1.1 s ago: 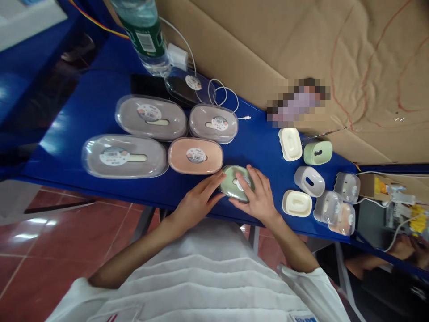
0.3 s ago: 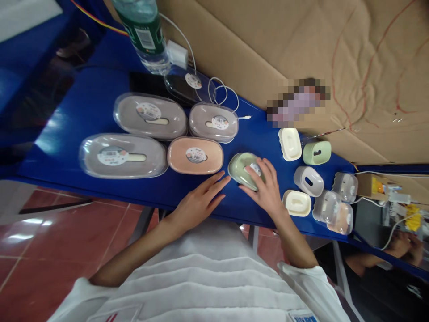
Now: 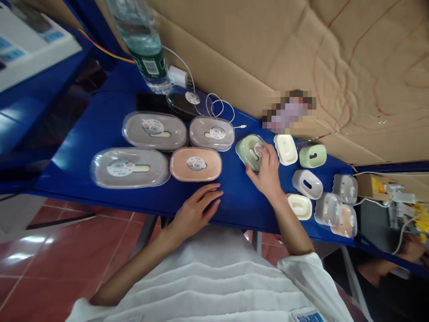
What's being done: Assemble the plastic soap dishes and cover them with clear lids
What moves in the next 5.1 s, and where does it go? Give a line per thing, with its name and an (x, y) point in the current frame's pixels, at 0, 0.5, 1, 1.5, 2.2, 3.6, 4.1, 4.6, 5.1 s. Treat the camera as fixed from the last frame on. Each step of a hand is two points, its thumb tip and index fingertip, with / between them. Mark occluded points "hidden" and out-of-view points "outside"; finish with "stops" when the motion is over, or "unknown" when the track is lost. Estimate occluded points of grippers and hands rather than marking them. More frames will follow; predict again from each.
green soap dish with clear lid: (251, 151) (243, 127) (247, 129) stops
cream soap dish base: (286, 148) (286, 148) (286, 148) (285, 149) (247, 184) hidden hidden hidden hidden
lavender slotted soap dish insert: (308, 183) (308, 183) (308, 183) (308, 183) (291, 173) (245, 190) (240, 190) (241, 192) (248, 184)
clear lid with sticker: hidden hidden hidden hidden hidden (302, 150) (287, 155) (262, 164) (249, 182)
left hand: (216, 202)/(221, 195) (216, 202)/(222, 197) (219, 200)/(226, 196) (244, 208)/(256, 202) (231, 199)/(243, 191) (229, 203)/(235, 197) (224, 205)/(230, 198) (227, 208)/(231, 200) (238, 197)/(238, 174)
right hand: (248, 166)/(255, 147) (244, 144)/(253, 122) (298, 189)/(299, 181) (278, 170)/(282, 157) (289, 190)/(288, 175) (310, 165)/(323, 159) (281, 167)/(285, 155) (263, 178)/(267, 160) (251, 200)/(254, 179)

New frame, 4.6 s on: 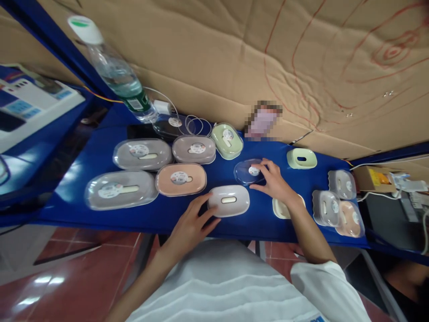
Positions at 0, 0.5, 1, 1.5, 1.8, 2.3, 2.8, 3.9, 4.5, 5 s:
lavender slotted soap dish insert: (229, 200) (233, 192) (235, 194) (236, 189) (235, 177) (220, 137) stops
clear lid with sticker: (249, 171) (234, 189) (236, 192) (236, 187) (235, 174) (221, 133) stops
green slotted soap dish insert: (302, 158) (302, 158) (302, 158) (302, 158) (302, 158) (302, 158) (302, 158) (301, 158) (253, 178) (244, 180)
clear lid with sticker: (169, 126) (169, 126) (169, 126) (169, 126) (169, 126) (169, 126) hidden (172, 105) (178, 175) (219, 181)
left hand: (215, 218)/(218, 209) (225, 206)/(220, 183) (226, 209)/(224, 184) (215, 215)/(221, 202) (217, 216)/(223, 210) (216, 218)/(222, 213) (159, 135)/(172, 123) (177, 117)/(162, 96) (169, 198)/(170, 180) (205, 200)/(219, 189)
right hand: (251, 184)/(252, 166) (238, 207)/(237, 186) (240, 206)/(237, 188) (238, 203)/(241, 184) (238, 191)/(241, 169) (219, 147)/(224, 125) (256, 183)/(268, 161) (292, 168)/(299, 158) (251, 199)/(245, 186) (260, 192)/(256, 176)

